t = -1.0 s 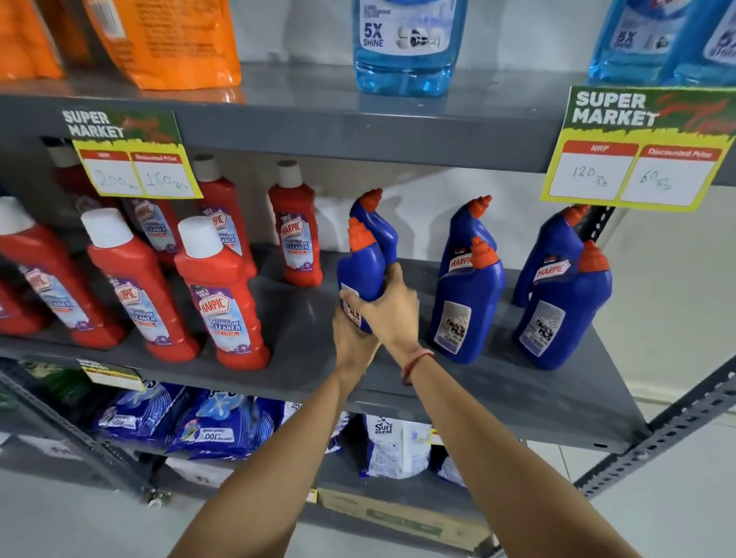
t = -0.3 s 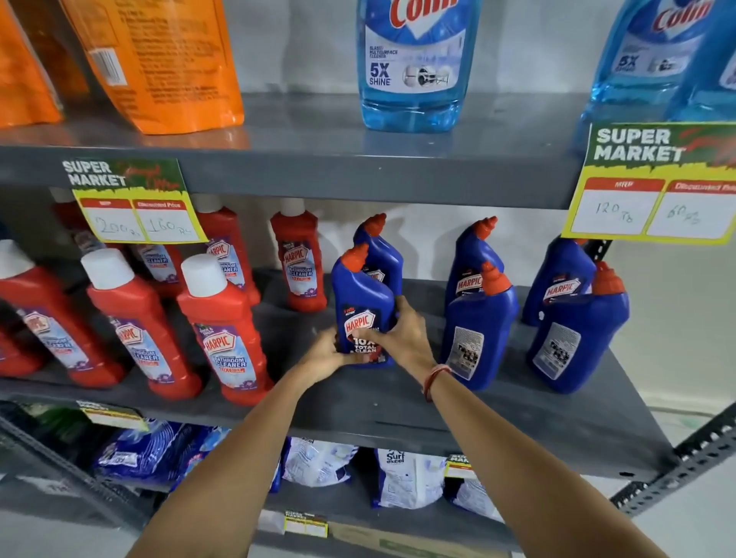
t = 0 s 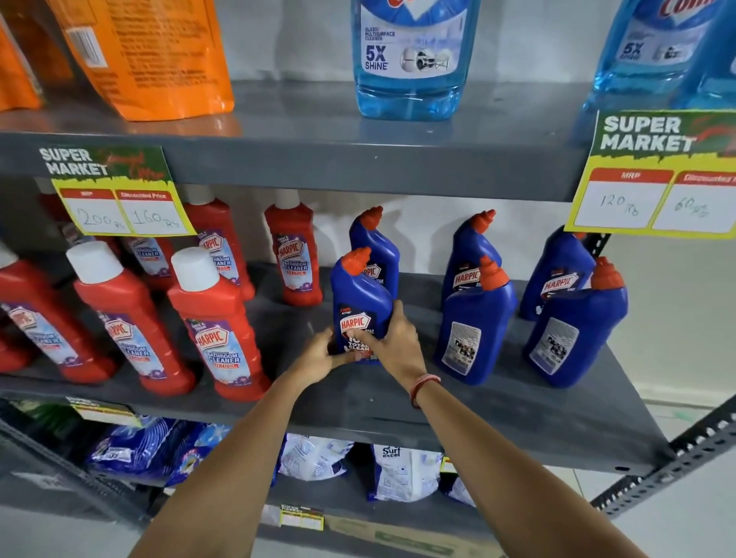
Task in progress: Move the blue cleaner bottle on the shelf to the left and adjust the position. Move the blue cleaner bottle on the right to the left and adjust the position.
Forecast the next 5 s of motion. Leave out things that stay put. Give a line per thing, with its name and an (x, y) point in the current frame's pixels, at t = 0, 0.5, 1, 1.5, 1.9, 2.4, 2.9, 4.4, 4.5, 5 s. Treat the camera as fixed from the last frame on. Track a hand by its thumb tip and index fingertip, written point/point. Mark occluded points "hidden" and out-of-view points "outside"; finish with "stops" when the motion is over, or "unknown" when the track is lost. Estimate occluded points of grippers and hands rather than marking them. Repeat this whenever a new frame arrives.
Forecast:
blue Harpic cleaner bottle: (475, 324) (475, 324) (475, 314) (482, 299) (473, 306) (470, 316) stops
blue Harpic cleaner bottle: (575, 326) (575, 326) (575, 326) (575, 326) (575, 326) (575, 326) (575, 322) (584, 325) (586, 328) (612, 372)
left hand: (362, 356)/(355, 334) (402, 367)/(390, 348) (495, 384)/(452, 334) (488, 364)/(478, 346) (474, 355)/(450, 345) (459, 368)/(440, 343) (534, 386)/(514, 354) (554, 379)/(541, 355) (554, 382)/(538, 358) (574, 428)/(557, 407)
right hand: (350, 331)/(379, 306) (456, 345)/(471, 348) (459, 317)/(477, 320) (470, 312)/(482, 290) (454, 321)/(488, 294) (482, 323)/(508, 308) (557, 328)/(578, 321) (586, 350)/(587, 344) (589, 357)/(590, 349) (611, 403)/(610, 395)

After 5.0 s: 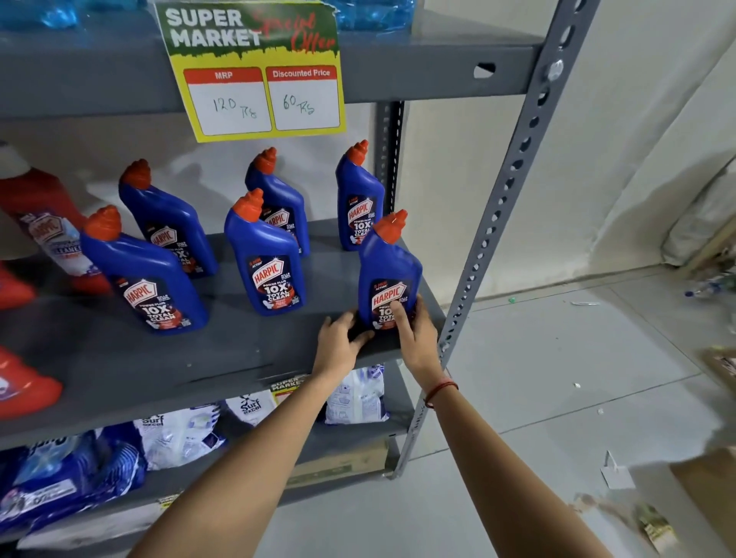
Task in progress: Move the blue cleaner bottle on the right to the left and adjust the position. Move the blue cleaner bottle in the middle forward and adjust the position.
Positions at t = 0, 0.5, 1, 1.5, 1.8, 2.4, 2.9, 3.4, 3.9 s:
blue Harpic cleaner bottle: (146, 278) (146, 278) (146, 278) (146, 278) (146, 278) (146, 278) (146, 278) (147, 275) (157, 300)
blue Harpic cleaner bottle: (265, 258) (265, 258) (265, 258) (268, 255) (278, 269) (288, 294) stops
left hand: (374, 331)/(363, 318) (379, 335)/(367, 325) (358, 330)/(340, 306) (260, 305)/(243, 286) (273, 321)/(263, 301) (279, 347)/(270, 320) (242, 350)/(233, 330) (161, 326)/(135, 303) (163, 361)/(138, 329)
right hand: (392, 301)/(398, 296) (396, 304)/(400, 298) (383, 335)/(398, 319) (270, 295)/(304, 258) (299, 314)/(310, 287) (312, 340)/(320, 316) (302, 357)/(308, 342) (160, 317)/(194, 283) (182, 346)/(203, 312)

